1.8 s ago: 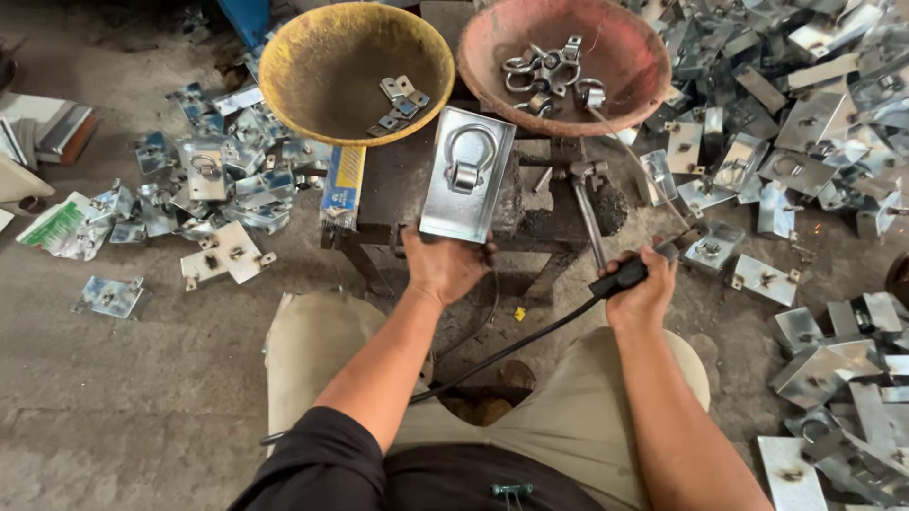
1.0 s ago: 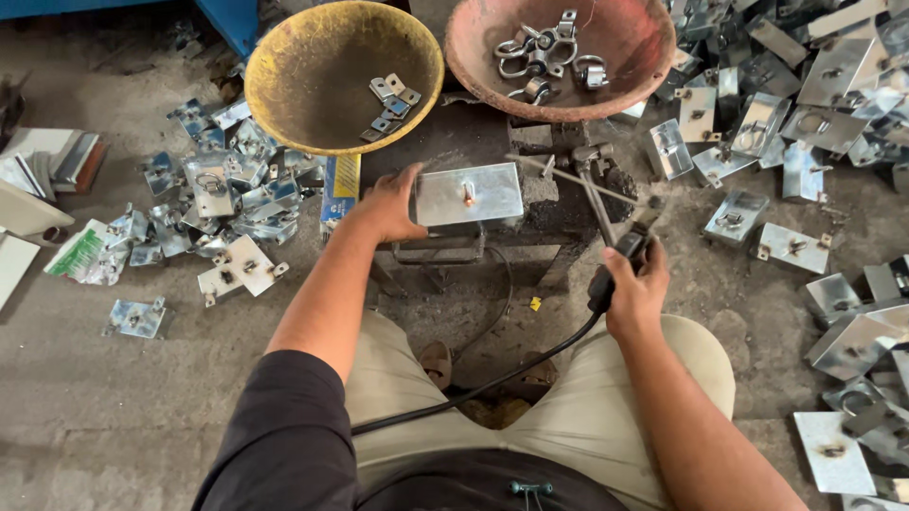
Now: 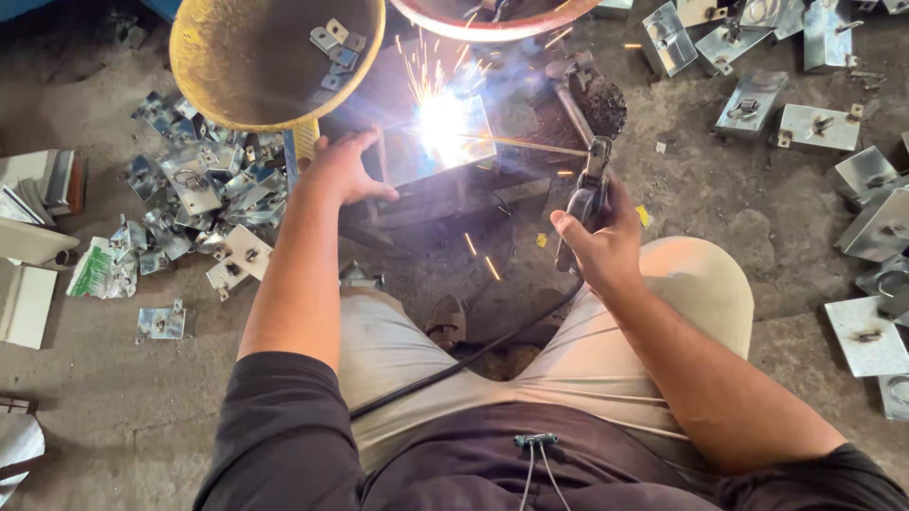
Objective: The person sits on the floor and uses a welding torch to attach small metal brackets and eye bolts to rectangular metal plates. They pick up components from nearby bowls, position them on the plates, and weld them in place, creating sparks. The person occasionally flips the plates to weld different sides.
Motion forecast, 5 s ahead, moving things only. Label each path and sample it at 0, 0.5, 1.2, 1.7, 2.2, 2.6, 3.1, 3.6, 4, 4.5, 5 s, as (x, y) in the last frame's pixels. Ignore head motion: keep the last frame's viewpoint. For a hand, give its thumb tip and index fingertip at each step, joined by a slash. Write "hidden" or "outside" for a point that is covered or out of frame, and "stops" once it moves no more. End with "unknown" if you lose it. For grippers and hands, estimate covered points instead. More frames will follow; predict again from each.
rectangular metal plate with ring: (438, 139) (436, 140) (433, 133) (398, 150) stops
black welding electrode holder: (585, 203) (585, 204) (587, 198) (533, 226) (391, 307) (382, 290) (385, 283) (387, 281) (392, 279) (396, 276) (458, 244)
left hand: (392, 202)/(374, 127) (394, 204)/(372, 129) (392, 199)/(371, 127) (477, 275)/(466, 236) (493, 277)/(487, 252) (499, 273)/(495, 254) (497, 267)/(497, 254) unknown
right hand: (559, 216)/(579, 186) (560, 215)/(580, 182) (566, 205)/(583, 172) (514, 246)/(540, 183) (408, 325)/(390, 292) (399, 306)/(376, 274) (402, 301)/(380, 265) (405, 299)/(381, 265) (407, 297)/(388, 262) (412, 295)/(393, 260) (449, 261)/(459, 208)

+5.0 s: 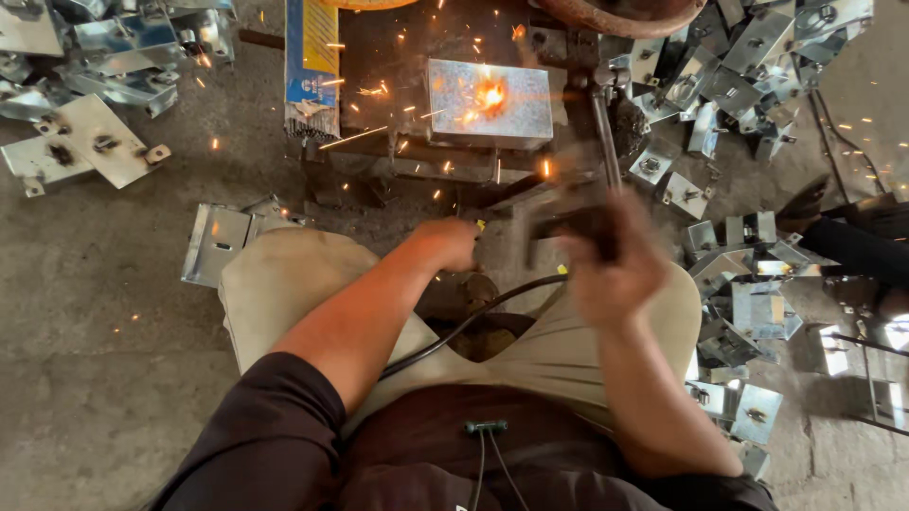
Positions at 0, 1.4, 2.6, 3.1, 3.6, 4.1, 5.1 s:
black welding electrode holder: (585, 224) (644, 215) (636, 217) (629, 230) (579, 257) (570, 264) (569, 254)
small metal tab with hole: hidden hidden outside (472, 147) (468, 157) (463, 152) (482, 151)
left hand: (472, 266)/(474, 243) outside (395, 7)/outside (418, 161)/(419, 172) (422, 159)/(422, 176) stops
right hand: (571, 236)/(599, 193) (687, 209)/(643, 196) (675, 213)/(637, 193) (657, 221)/(623, 217) (530, 278)/(605, 233) (535, 278)/(579, 239) (543, 266)/(569, 242)

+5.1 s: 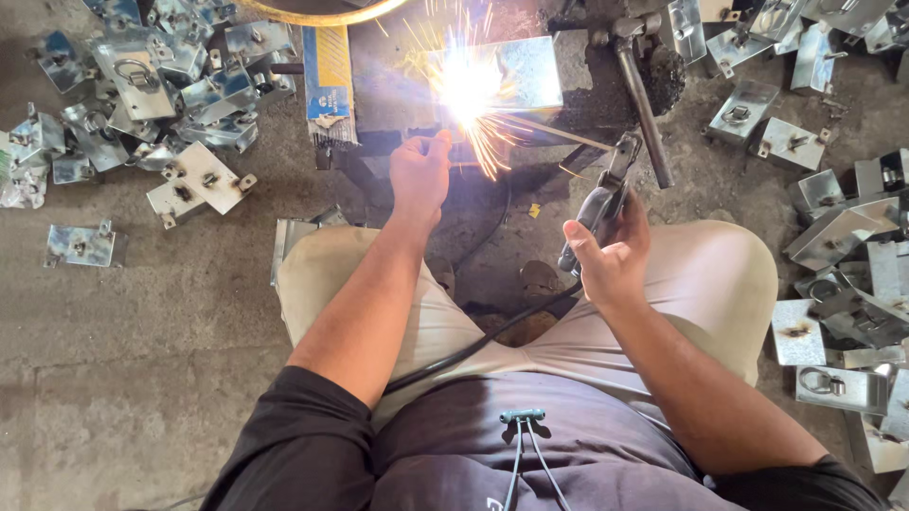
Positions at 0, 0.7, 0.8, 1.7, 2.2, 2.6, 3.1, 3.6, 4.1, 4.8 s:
black welding electrode holder: (599, 207) (600, 206) (601, 206) (598, 206) (582, 217) (648, 182) (415, 264) (408, 256) (397, 232) (402, 231)
left hand: (446, 134)/(446, 153) (443, 131)/(444, 151) (446, 132)/(446, 156) (443, 131)/(447, 150) (443, 132)/(445, 154) (442, 128)/(442, 156) (516, 247)/(497, 248) (514, 231)/(498, 233) stops
right hand: (569, 225)/(599, 194) (573, 221)/(596, 195) (570, 220)/(598, 192) (572, 224)/(596, 196) (544, 241)/(580, 201) (614, 209)/(663, 159) (442, 287)/(429, 261) (421, 267)/(410, 238) (425, 257)/(410, 230) (426, 260)/(414, 226)

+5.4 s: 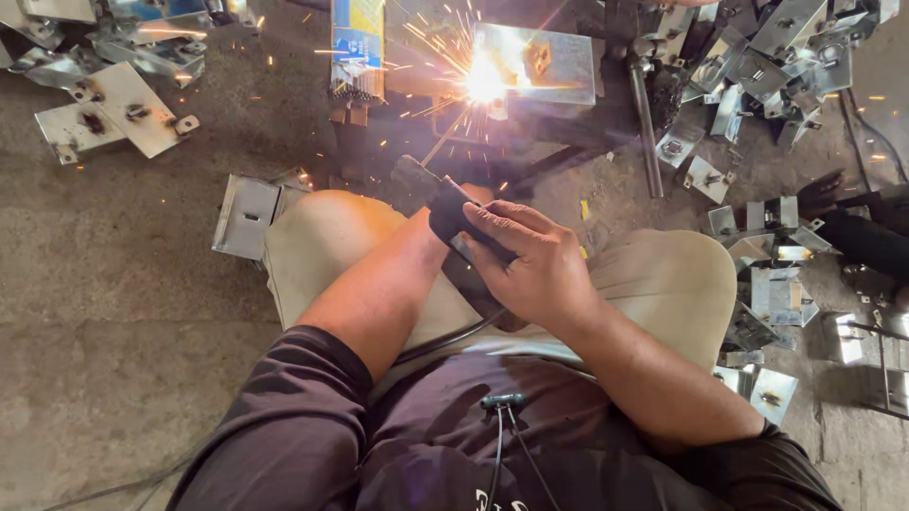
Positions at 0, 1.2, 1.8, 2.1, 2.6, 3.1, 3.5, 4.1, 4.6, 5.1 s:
rectangular metal plate with ring: (534, 67) (534, 67) (534, 67) (534, 67) (534, 67) (505, 85) (510, 70) (537, 75) (529, 103) (525, 93)
black welding electrode holder: (452, 212) (631, 196) (627, 196) (626, 193) (713, 199) (719, 218) (717, 225) (685, 215) (664, 210) (651, 198)
small metal tab with hole: (497, 104) (497, 104) (497, 104) (497, 104) (497, 104) (455, 118) (468, 21) (519, 7) (571, 61) (566, 50)
left hand: (484, 231)/(478, 225) (473, 241)/(461, 225) (470, 240)/(455, 228) (470, 239)/(455, 225) (536, 235)/(525, 208) (571, 114)/(570, 90) (545, 150)/(545, 145) (524, 153)/(478, 63) (457, 149)/(481, 30) (471, 241)/(478, 229)
right hand: (470, 244)/(469, 206) (591, 221)/(654, 168) (591, 222)/(649, 167) (594, 222)/(647, 169) (706, 205)/(719, 182) (735, 219)/(705, 214) (742, 223)/(711, 215) (702, 211)/(682, 208) (669, 204)/(672, 187) (637, 200)/(656, 172)

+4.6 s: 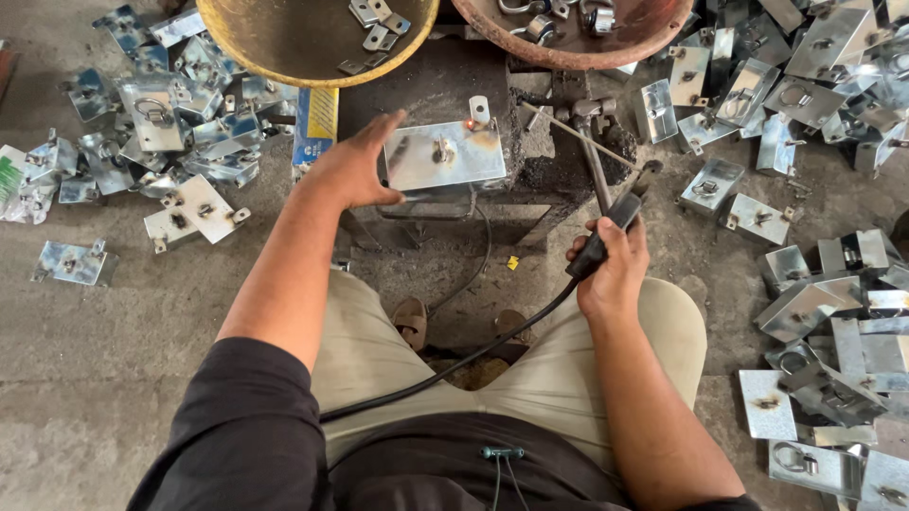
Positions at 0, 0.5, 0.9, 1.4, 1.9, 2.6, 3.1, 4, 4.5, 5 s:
rectangular metal plate with ring: (445, 155) (433, 138) stops
black welding electrode holder: (608, 230) (590, 220) (582, 217) (582, 222) (554, 223) (523, 238) (520, 238) (529, 226) stops
small metal tab with hole: (480, 112) (468, 94) stops
small metal tab with hole: hidden (431, 270) (422, 235) (419, 217) (398, 186) (390, 177) (391, 175) stops
left hand: (402, 203)/(399, 105) (442, 283)/(453, 271) (434, 241)/(435, 223) (428, 229)/(426, 219) (406, 192)/(407, 201) (402, 188)/(405, 198) (404, 190)/(406, 197) (403, 187)/(405, 191) stops
right hand: (606, 223)/(616, 206) (568, 224)/(597, 194) (555, 231)/(591, 191) (559, 228)/(592, 194) (522, 252)/(568, 199) (490, 273)/(538, 209) (489, 273)/(530, 210) (500, 261)/(520, 217) (496, 260)/(524, 212) (493, 262)/(518, 221)

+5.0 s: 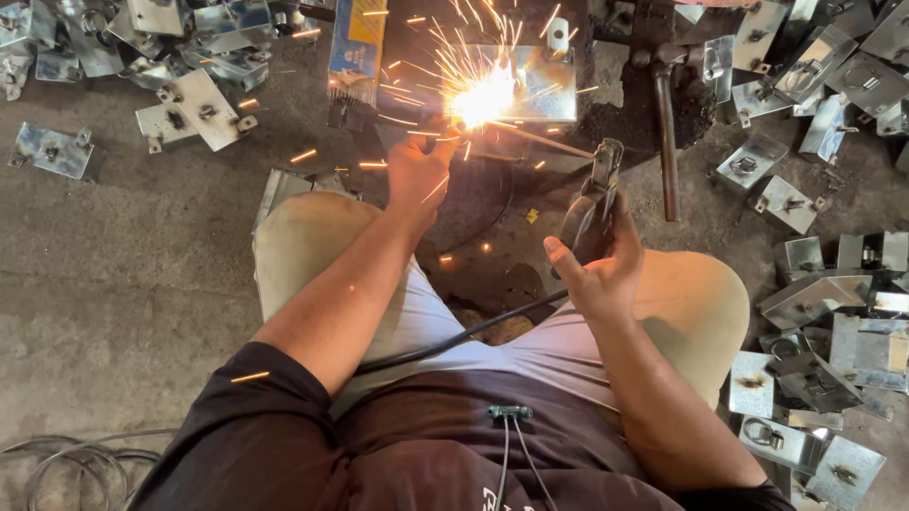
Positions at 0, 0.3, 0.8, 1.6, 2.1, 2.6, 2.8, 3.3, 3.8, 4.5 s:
rectangular metal plate with ring: (510, 84) (510, 84) (510, 84) (510, 84) (510, 84) (510, 84) (510, 84) (510, 84) (510, 84) (487, 82)
black welding electrode holder: (592, 207) (623, 203) (461, 259) (424, 225) (425, 223) (429, 218) (428, 218) (563, 181) (802, 253) (765, 371)
left hand: (454, 130)/(458, 140) (453, 130)/(454, 145) (509, 246)/(501, 238) (544, 193)/(538, 180) (546, 190)/(542, 174) (546, 191)/(542, 170) (548, 191)/(546, 169) (514, 236)/(517, 215) (521, 143)/(512, 129) (478, 93)/(486, 109)
right hand: (551, 241)/(586, 199) (576, 235)/(625, 186) (488, 288)/(483, 271) (446, 250)/(438, 231) (440, 245)/(437, 227) (445, 244)/(441, 225) (446, 243)/(439, 223) (547, 195)/(562, 180) (874, 245)/(807, 228) (798, 329)/(768, 317)

